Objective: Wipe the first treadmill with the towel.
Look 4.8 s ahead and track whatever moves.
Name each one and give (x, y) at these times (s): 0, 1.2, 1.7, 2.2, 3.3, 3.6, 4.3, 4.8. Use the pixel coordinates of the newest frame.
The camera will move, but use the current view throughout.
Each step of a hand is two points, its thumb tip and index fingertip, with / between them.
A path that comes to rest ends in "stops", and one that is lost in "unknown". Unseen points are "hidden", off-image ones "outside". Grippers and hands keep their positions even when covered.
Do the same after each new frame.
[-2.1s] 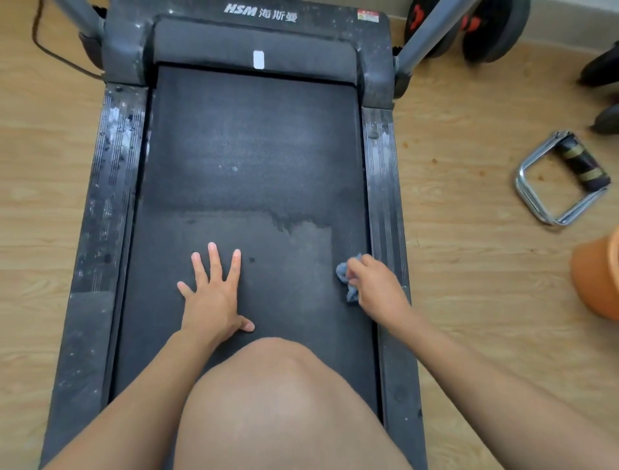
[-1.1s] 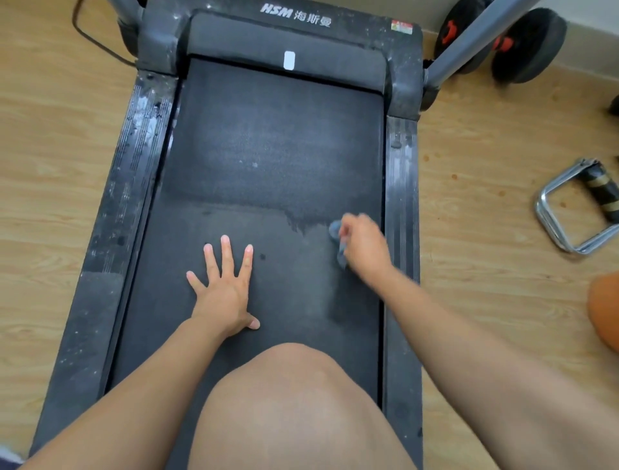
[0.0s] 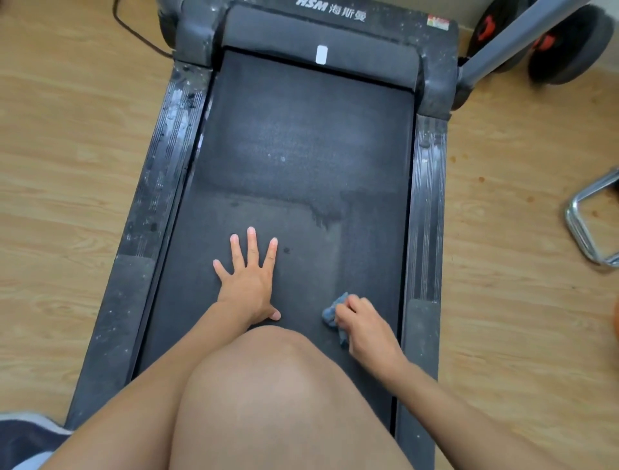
small blue-gray towel: (336, 315) (302, 268) (297, 223) (297, 194) (270, 230) (260, 221) (224, 294) (213, 275)
left hand: (279, 316)/(269, 239) (270, 311)/(269, 237) (232, 328)/(220, 239) (231, 326)/(220, 239) (226, 334)/(193, 260) (224, 332)/(194, 260) (221, 333)/(191, 262) (219, 329)/(191, 261)
right hand: (347, 332)/(341, 328) (318, 273)/(309, 274) (315, 229)/(306, 229) (312, 196)/(301, 194) (280, 234)/(275, 233) (274, 225)/(268, 226) (245, 300)/(232, 301) (232, 281)/(221, 281)

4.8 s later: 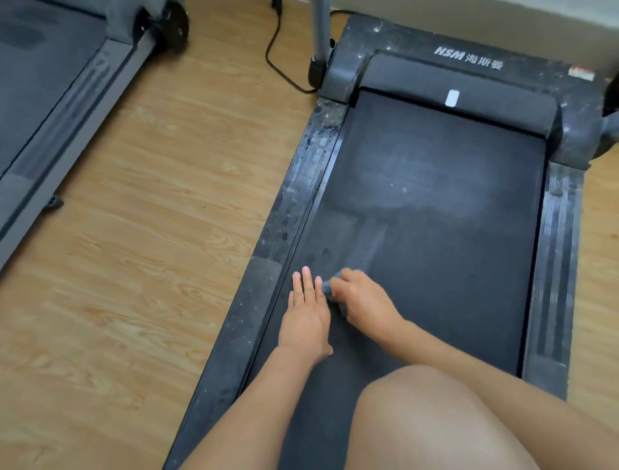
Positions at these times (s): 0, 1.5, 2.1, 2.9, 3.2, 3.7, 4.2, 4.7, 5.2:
small blue-gray towel: (332, 290) (319, 219) (358, 212) (336, 213) (375, 230) (445, 254) (377, 250) (444, 287) (312, 267)
left hand: (327, 342)/(313, 273) (325, 354)/(291, 298) (327, 353)/(312, 292) (301, 350)/(325, 300) (299, 353)/(323, 300) (310, 348)/(322, 298) (300, 348)/(324, 299) (314, 343)/(319, 296) (304, 342)/(322, 299)
right hand: (349, 298)/(340, 296) (335, 224)/(325, 224) (371, 216)/(366, 211) (351, 225)/(344, 214) (387, 241)/(383, 229) (456, 264)/(453, 260) (394, 267)/(388, 253) (456, 299)/(458, 296) (331, 278)/(325, 268)

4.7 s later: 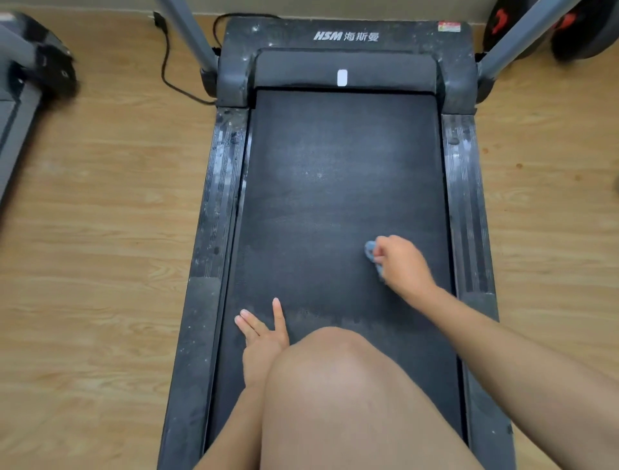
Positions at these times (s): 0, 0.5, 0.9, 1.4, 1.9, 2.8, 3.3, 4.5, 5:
small blue-gray towel: (373, 256) (249, 273) (432, 281) (231, 277) (428, 307) (433, 310) (430, 344) (420, 418) (400, 413)
left hand: (274, 341)/(264, 298) (262, 344)/(268, 299) (273, 353)/(265, 302) (273, 366)/(260, 305) (284, 347)/(255, 307) (284, 372)/(262, 307) (287, 377)/(260, 309) stops
right hand: (386, 263)/(385, 260) (270, 277)/(261, 270) (457, 291)/(449, 286) (253, 285)/(244, 280) (448, 321)/(439, 314) (453, 313)/(447, 310) (454, 354)/(443, 351) (435, 427)/(429, 429) (414, 421)/(407, 425)

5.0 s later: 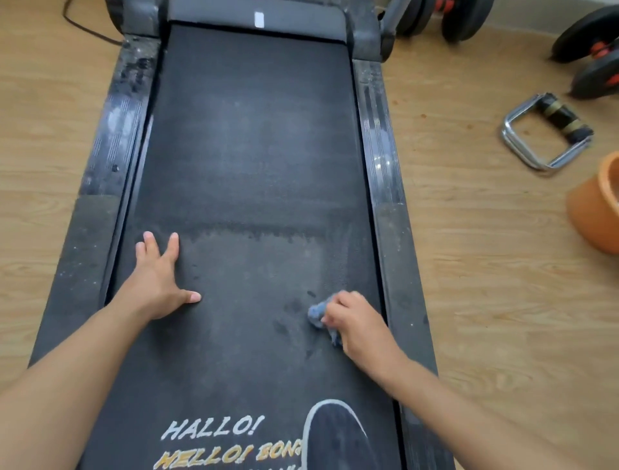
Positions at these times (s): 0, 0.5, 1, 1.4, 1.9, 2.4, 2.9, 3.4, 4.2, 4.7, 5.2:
small blue-gray towel: (323, 316) (317, 221) (304, 304) (284, 300) (290, 223) (267, 296) (233, 370) (248, 225) (199, 303) (207, 225) (192, 226)
left hand: (200, 296)/(169, 231) (200, 296)/(170, 231) (204, 290)/(171, 233) (204, 347)/(158, 285) (203, 345)/(156, 283) (201, 345)/(155, 285) (204, 346)/(156, 285) (203, 347)/(154, 286) (199, 349)/(156, 286) (185, 376)/(133, 316) (181, 373)/(117, 313)
right hand: (338, 324)/(330, 323) (334, 227)/(322, 225) (320, 312)/(310, 308) (302, 306)/(290, 302) (305, 223)/(296, 223) (286, 299)/(273, 298) (256, 371)/(235, 376) (262, 228)/(254, 223) (221, 301)/(207, 301) (225, 225)/(213, 222) (210, 226)/(196, 223)

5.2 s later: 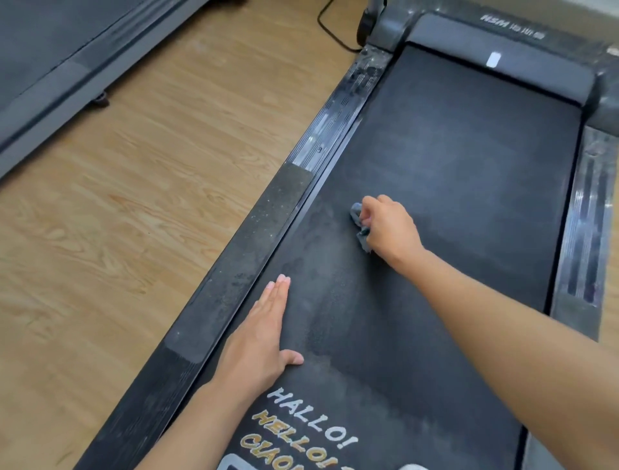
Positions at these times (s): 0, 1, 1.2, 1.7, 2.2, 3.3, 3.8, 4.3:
small blue-gray towel: (361, 224) (277, 339) (307, 246) (278, 297) (264, 305) (413, 276) (408, 287) (418, 291)
left hand: (303, 349)/(284, 270) (298, 349)/(265, 281) (300, 347)/(260, 285) (299, 348)/(255, 287) (272, 344)/(250, 281) (394, 268)/(379, 248) (421, 295)/(421, 293) (377, 321)/(403, 315)
right hand: (376, 231)/(366, 224) (290, 356)/(283, 352) (323, 244)/(311, 241) (291, 297)/(283, 290) (276, 333)/(263, 317) (446, 237)/(444, 261) (455, 281)/(435, 297) (441, 299)/(422, 281)

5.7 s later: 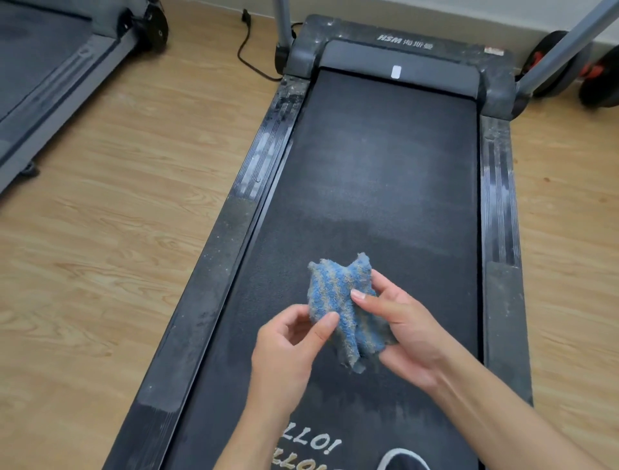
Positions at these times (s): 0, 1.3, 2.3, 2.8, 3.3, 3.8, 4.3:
small blue-gray towel: (346, 307) (316, 302) (445, 260) (441, 256) (305, 219) (402, 234) (316, 225)
left hand: (336, 310)/(332, 315) (331, 288)/(322, 287) (235, 349)/(230, 318) (232, 358)/(233, 322) stops
right hand: (350, 295)/(336, 279) (361, 286)/(363, 286) (437, 277)/(451, 261) (442, 264)/(447, 257) (311, 227)/(310, 226) (422, 253)/(413, 239) (327, 234)/(320, 232)

